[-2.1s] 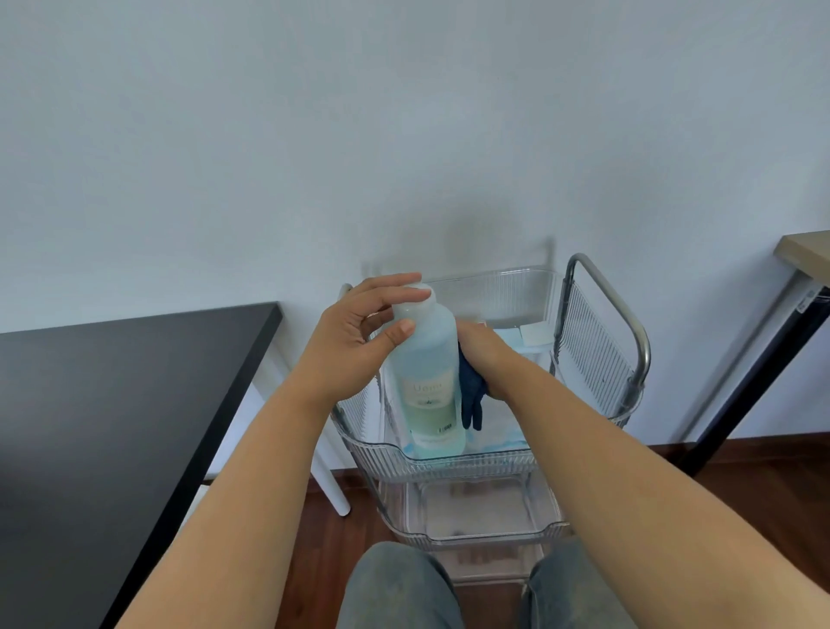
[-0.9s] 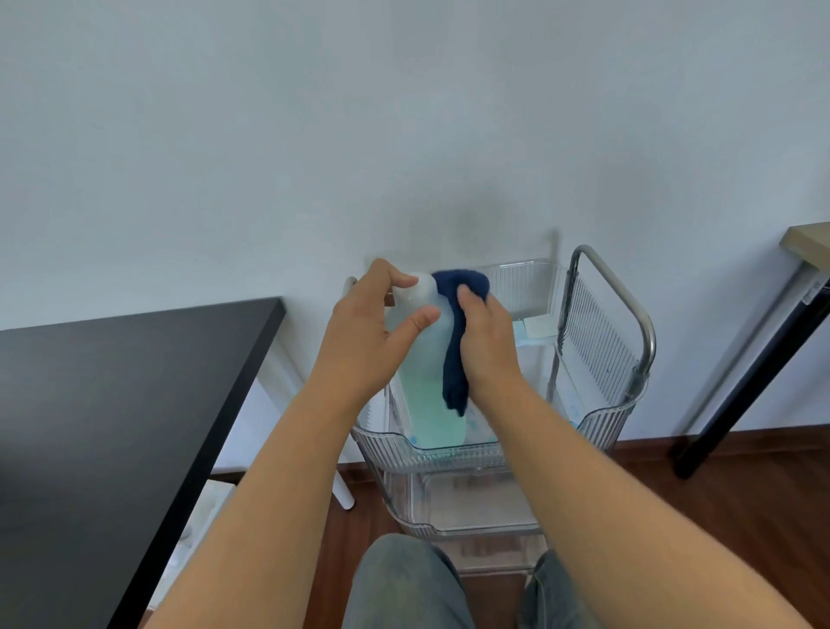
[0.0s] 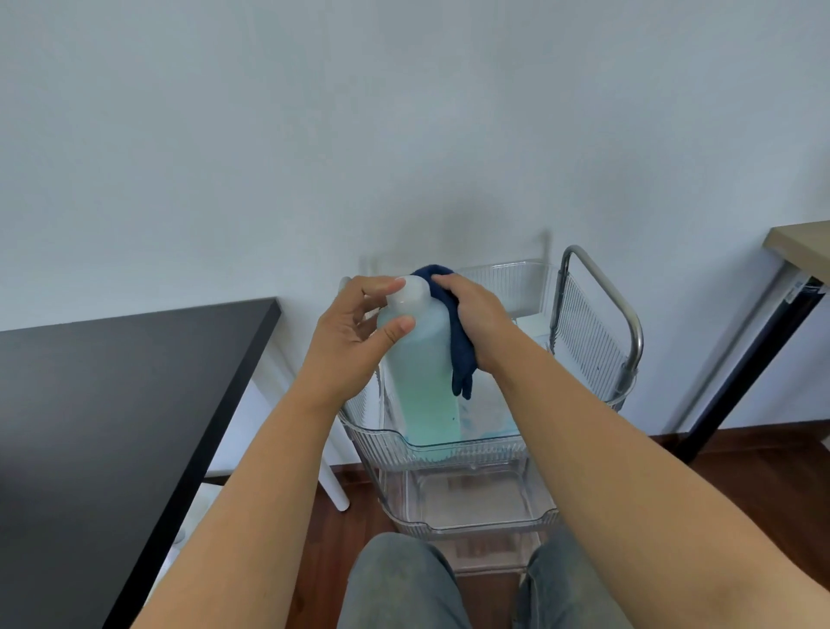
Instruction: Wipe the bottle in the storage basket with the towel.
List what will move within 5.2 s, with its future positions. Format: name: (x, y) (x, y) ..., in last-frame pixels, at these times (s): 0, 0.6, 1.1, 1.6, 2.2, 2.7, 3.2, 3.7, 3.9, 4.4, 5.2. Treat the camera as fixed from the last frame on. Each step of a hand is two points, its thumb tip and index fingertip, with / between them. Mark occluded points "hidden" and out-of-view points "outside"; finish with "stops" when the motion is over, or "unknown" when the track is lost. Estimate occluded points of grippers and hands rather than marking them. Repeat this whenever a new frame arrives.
translucent bottle of green liquid: (421, 366) (426, 365) (420, 365) (409, 362) (407, 358) (407, 354) (406, 347) (413, 354) (416, 353) (413, 341) (368, 288)
dark blue towel: (458, 335) (449, 392) (443, 400) (445, 362) (428, 368) (426, 359) (433, 385) (438, 399) (436, 375) (430, 397) (447, 318)
left hand: (414, 317)/(408, 288) (431, 337)/(415, 284) (450, 339)/(409, 282) (421, 339)/(399, 279) (422, 335)/(400, 276) (419, 334)/(403, 276) (428, 338)/(377, 288) (435, 344)/(403, 307) (437, 344)/(409, 302) (435, 328)/(379, 286) (398, 265)/(356, 265)
right hand: (435, 280)/(419, 293) (461, 349)/(444, 355) (466, 357)/(451, 346) (436, 322)/(448, 329) (439, 325)/(443, 304) (447, 307)/(430, 284) (450, 329)/(424, 316) (456, 331)/(421, 334) (457, 310)/(423, 312) (457, 332)/(432, 325) (421, 330)/(423, 283)

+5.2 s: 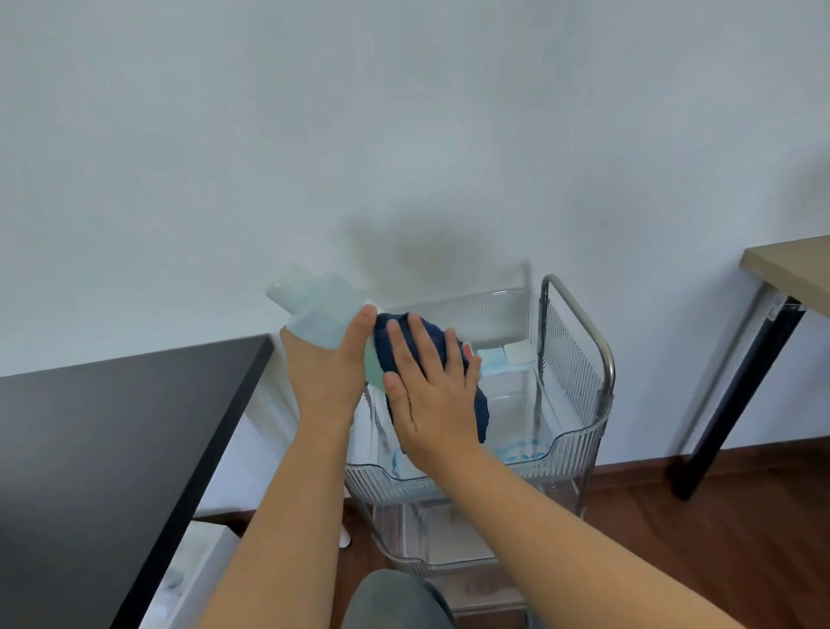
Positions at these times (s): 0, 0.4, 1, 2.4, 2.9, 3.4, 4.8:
translucent bottle of green liquid: (345, 327) (372, 331) (396, 326) (391, 330) (391, 313) (416, 285) (333, 286)
dark blue towel: (421, 353) (415, 366) (484, 399) (478, 415) (469, 391) (473, 396) (418, 365)
left hand: (372, 305)/(335, 305) (391, 322)/(363, 304) (402, 324)/(389, 285) (458, 379)/(418, 338) (463, 338)/(383, 312) (476, 341)/(427, 304) (401, 337)/(378, 311)
right hand: (396, 366)/(398, 320) (416, 336)/(411, 294) (496, 340)/(458, 354) (478, 350)/(451, 363) (486, 352)/(492, 337) (506, 352)/(502, 339) (420, 351)/(410, 303)

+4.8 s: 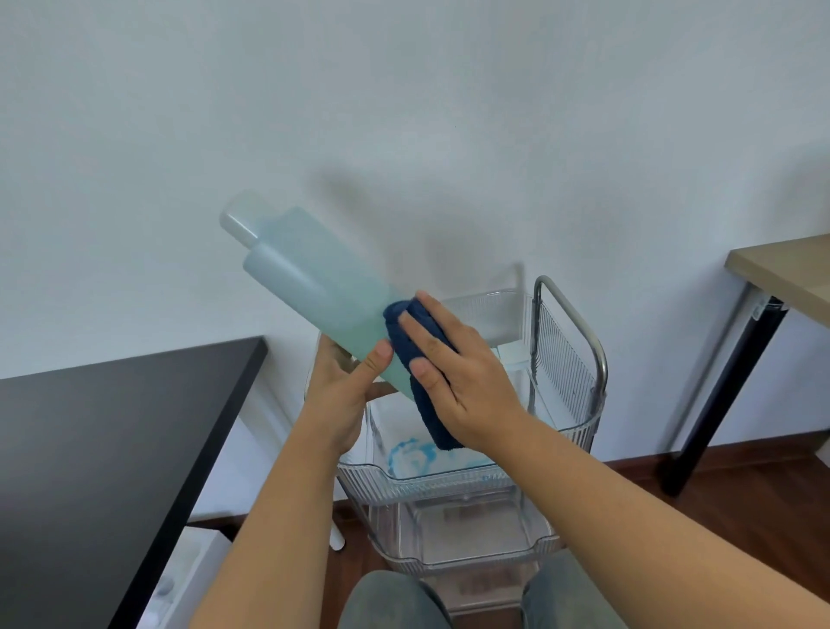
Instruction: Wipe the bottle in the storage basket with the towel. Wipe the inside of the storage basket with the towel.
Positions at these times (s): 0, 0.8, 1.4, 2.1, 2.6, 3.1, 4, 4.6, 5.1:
translucent bottle of green liquid: (331, 288) (369, 307) (377, 341) (416, 334) (480, 325) (483, 331) stops
dark blue towel: (415, 366) (489, 394) (486, 366) (499, 343) (519, 360) (480, 389) (500, 444) (498, 434) (459, 436)
left hand: (398, 338)/(375, 312) (410, 346)/(361, 315) (400, 370)/(353, 342) (448, 362)/(404, 331) (490, 361)/(471, 327) (474, 355)/(478, 335) (420, 425)/(456, 415) (317, 404)/(340, 357) (321, 410)/(341, 350)
right hand: (417, 352)/(407, 304) (471, 361)/(462, 348) (490, 331)/(492, 334) (509, 313)/(510, 317) (522, 322)/(529, 329) (495, 354)/(482, 356) (499, 413)/(500, 408) (496, 465)/(519, 435) (431, 452)/(436, 444)

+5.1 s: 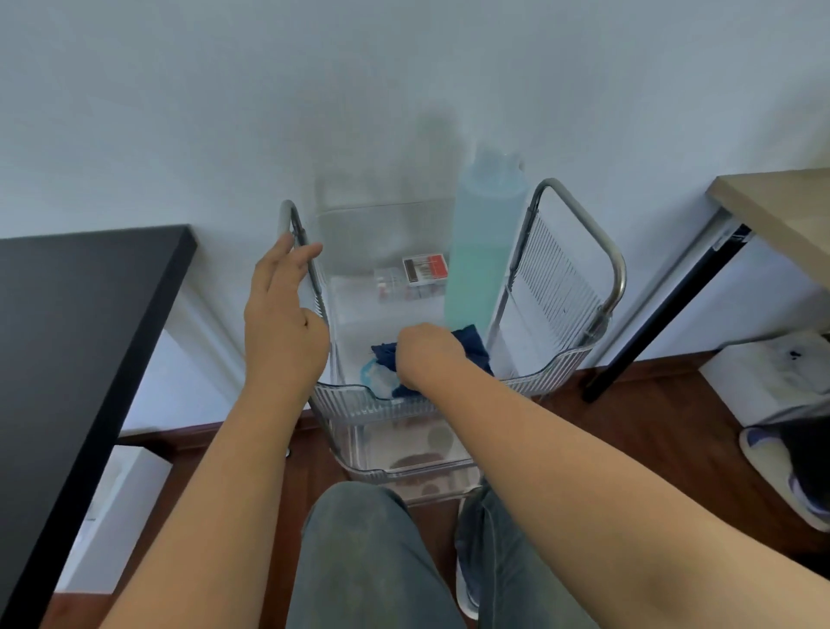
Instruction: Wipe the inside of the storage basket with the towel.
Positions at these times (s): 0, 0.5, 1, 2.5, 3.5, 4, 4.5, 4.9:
dark blue towel: (441, 353) (358, 366) (380, 375) (422, 384) (452, 382) (536, 337) (513, 378) (386, 392)
left hand: (290, 321)/(316, 246) (284, 307)/(288, 249) (292, 329)/(290, 264) (286, 334)/(286, 276) stops
right hand: (411, 369)/(414, 360) (388, 381)/(369, 395) (407, 384)/(392, 397) (432, 377)/(419, 381) (466, 368)/(447, 387) (538, 317)/(534, 313) (512, 364)/(526, 366) (377, 374)/(376, 377)

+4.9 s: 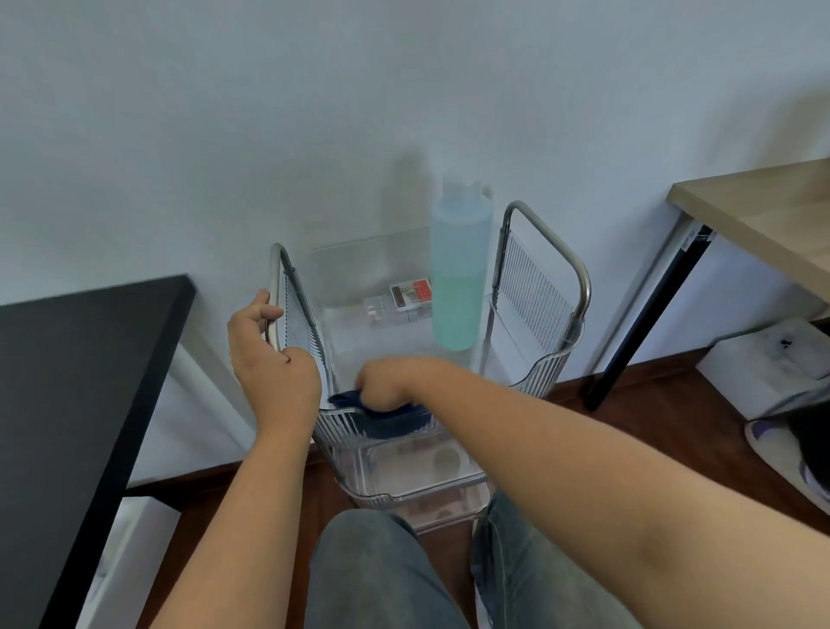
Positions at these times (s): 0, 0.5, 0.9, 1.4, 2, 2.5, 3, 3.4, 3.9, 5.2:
dark blue towel: (383, 414) (479, 393) (500, 355) (384, 408) (492, 387) (360, 424) (329, 348) (341, 403) (404, 405) (397, 325)
left hand: (285, 366)/(277, 316) (286, 366)/(279, 316) (285, 369)/(280, 316) (285, 373)/(279, 317) (285, 371)/(279, 316) (286, 371)/(280, 315) (292, 371)/(280, 313) (294, 372)/(279, 314) (288, 370)/(279, 311) (374, 309)/(370, 295)
right hand: (371, 397)/(372, 400) (479, 380)/(482, 386) (506, 348)/(514, 354) (388, 395)/(385, 391) (500, 367)/(498, 376) (366, 407)/(346, 413) (336, 336)/(338, 345) (339, 400)/(324, 403) (416, 382)/(394, 409) (416, 335)/(417, 293)

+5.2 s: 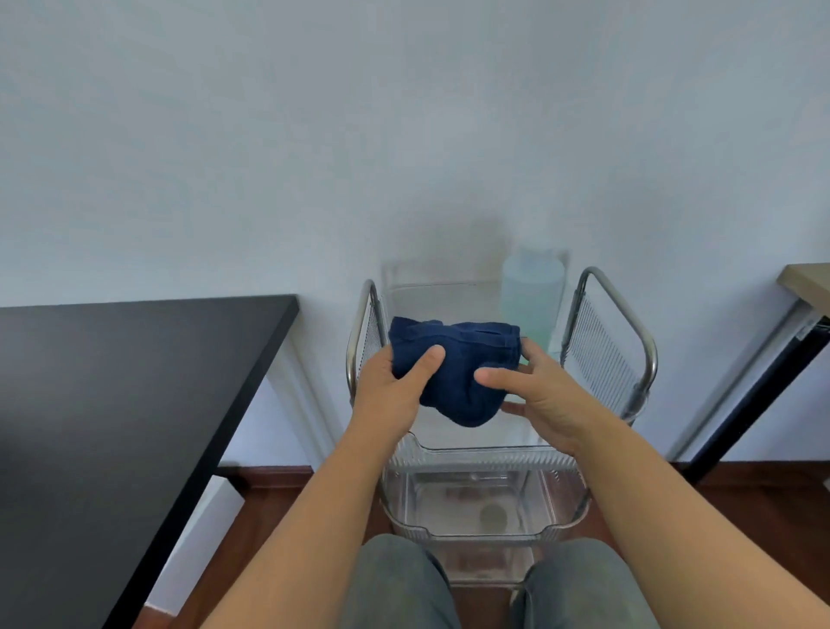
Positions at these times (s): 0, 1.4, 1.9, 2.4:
dark blue towel: (456, 366) outside outside outside
left hand: (438, 349)/(437, 336) outside outside outside/(14, 586)
right hand: (471, 377)/(480, 341) (43, 542)/(32, 511) outside (122, 577)/(119, 553)

